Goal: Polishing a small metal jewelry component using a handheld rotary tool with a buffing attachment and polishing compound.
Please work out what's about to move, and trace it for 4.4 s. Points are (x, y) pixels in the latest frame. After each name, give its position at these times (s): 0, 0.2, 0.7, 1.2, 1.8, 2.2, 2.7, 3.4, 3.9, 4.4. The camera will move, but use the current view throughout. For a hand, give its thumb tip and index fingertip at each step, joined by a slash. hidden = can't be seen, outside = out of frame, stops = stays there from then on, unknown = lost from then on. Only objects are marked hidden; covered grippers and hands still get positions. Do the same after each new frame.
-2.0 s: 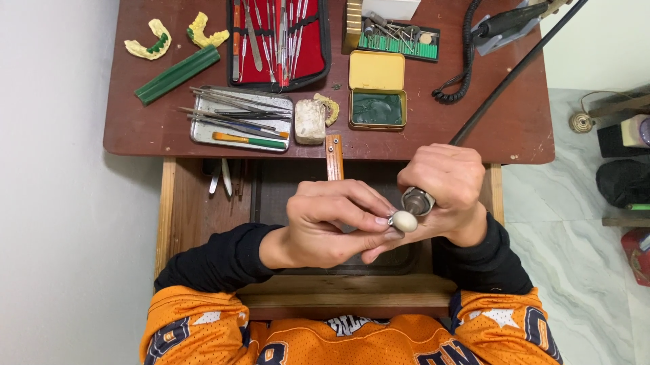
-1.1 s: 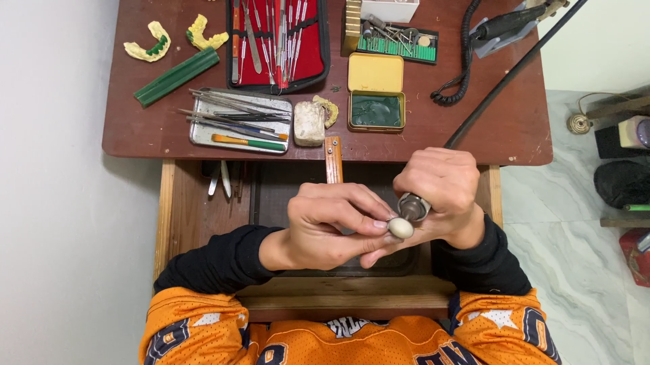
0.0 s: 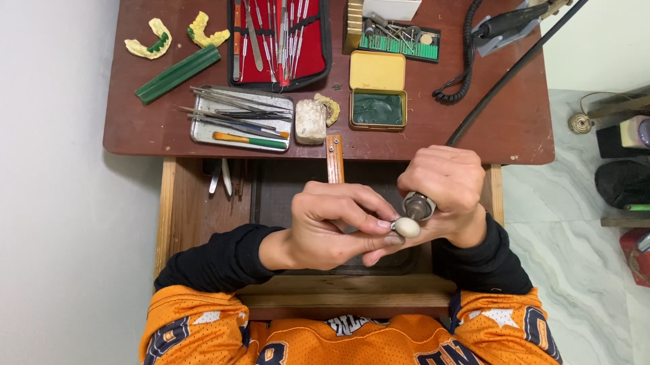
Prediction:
rotary handpiece with white buffing tip: (417, 205) (416, 206) (421, 202) (415, 202) (430, 197) (425, 203) (424, 203) (419, 205) (425, 200) (418, 204)
left hand: (397, 241)/(390, 233) (396, 240)/(389, 233) (396, 240)/(388, 233) (399, 247)/(390, 237) (394, 236)/(391, 217) (393, 241)/(388, 227) stops
right hand: (382, 254)/(403, 200) (384, 255)/(401, 201) (392, 247)/(406, 198) (384, 248)/(401, 197) (387, 238)/(411, 195) (393, 239)/(410, 197) (392, 246)/(406, 200) (380, 247)/(403, 202) (387, 243)/(407, 198) (376, 238)/(402, 201)

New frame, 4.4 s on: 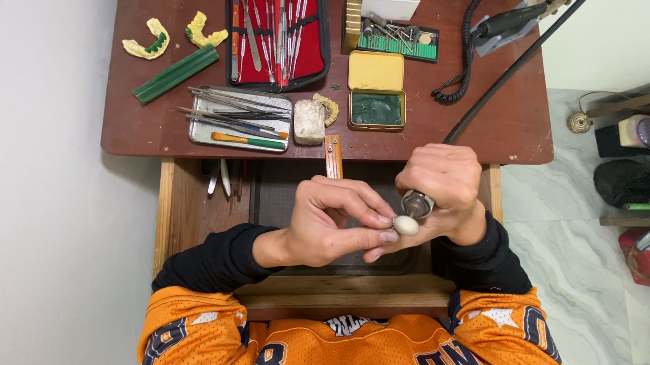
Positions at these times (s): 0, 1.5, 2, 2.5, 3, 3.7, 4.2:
rotary handpiece with white buffing tip: (416, 204) (414, 201) (417, 200) (417, 197) (425, 194) (419, 197) (419, 195)
left hand: (393, 240)/(388, 226) (392, 235)/(387, 222) (392, 233)/(386, 219) (392, 229)/(386, 216) (384, 224)/(384, 211) (384, 227)/(379, 215) (387, 228)/(381, 215)
right hand: (374, 239)/(400, 201) (367, 233)/(400, 198) (380, 231)/(401, 198) (367, 228)/(404, 195) (373, 235)/(414, 191) (365, 239)/(407, 194) (368, 239)/(406, 194)

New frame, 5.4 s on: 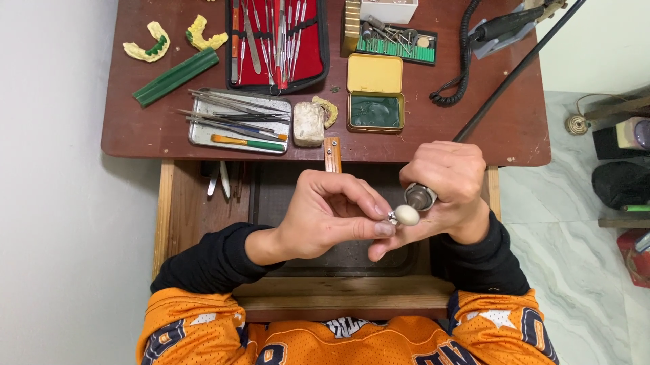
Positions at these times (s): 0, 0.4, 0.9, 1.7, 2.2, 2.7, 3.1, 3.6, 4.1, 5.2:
rotary handpiece with white buffing tip: (419, 197) (419, 196) (418, 202) (418, 207) (414, 206) (411, 209) (414, 207) (412, 210) stops
small silver jewelry piece: (392, 217) (393, 220) (392, 225) (391, 226) stops
left hand: (384, 229)/(379, 218) (388, 236)/(380, 226) (388, 238)/(380, 228) (392, 234)/(383, 229) (393, 235)/(370, 238) (395, 234)/(367, 234) (394, 236)/(362, 235) (390, 238)/(358, 231) (393, 236)/(359, 231) (396, 237)/(362, 232)
right hand: (369, 239)/(407, 194) (369, 235)/(403, 196) (372, 234)/(400, 200) (364, 248)/(406, 203) (371, 248)/(398, 205) (370, 248)/(394, 207) (372, 252)/(397, 206) (373, 246)/(393, 207) (374, 254)/(394, 208) (380, 258)/(393, 209)

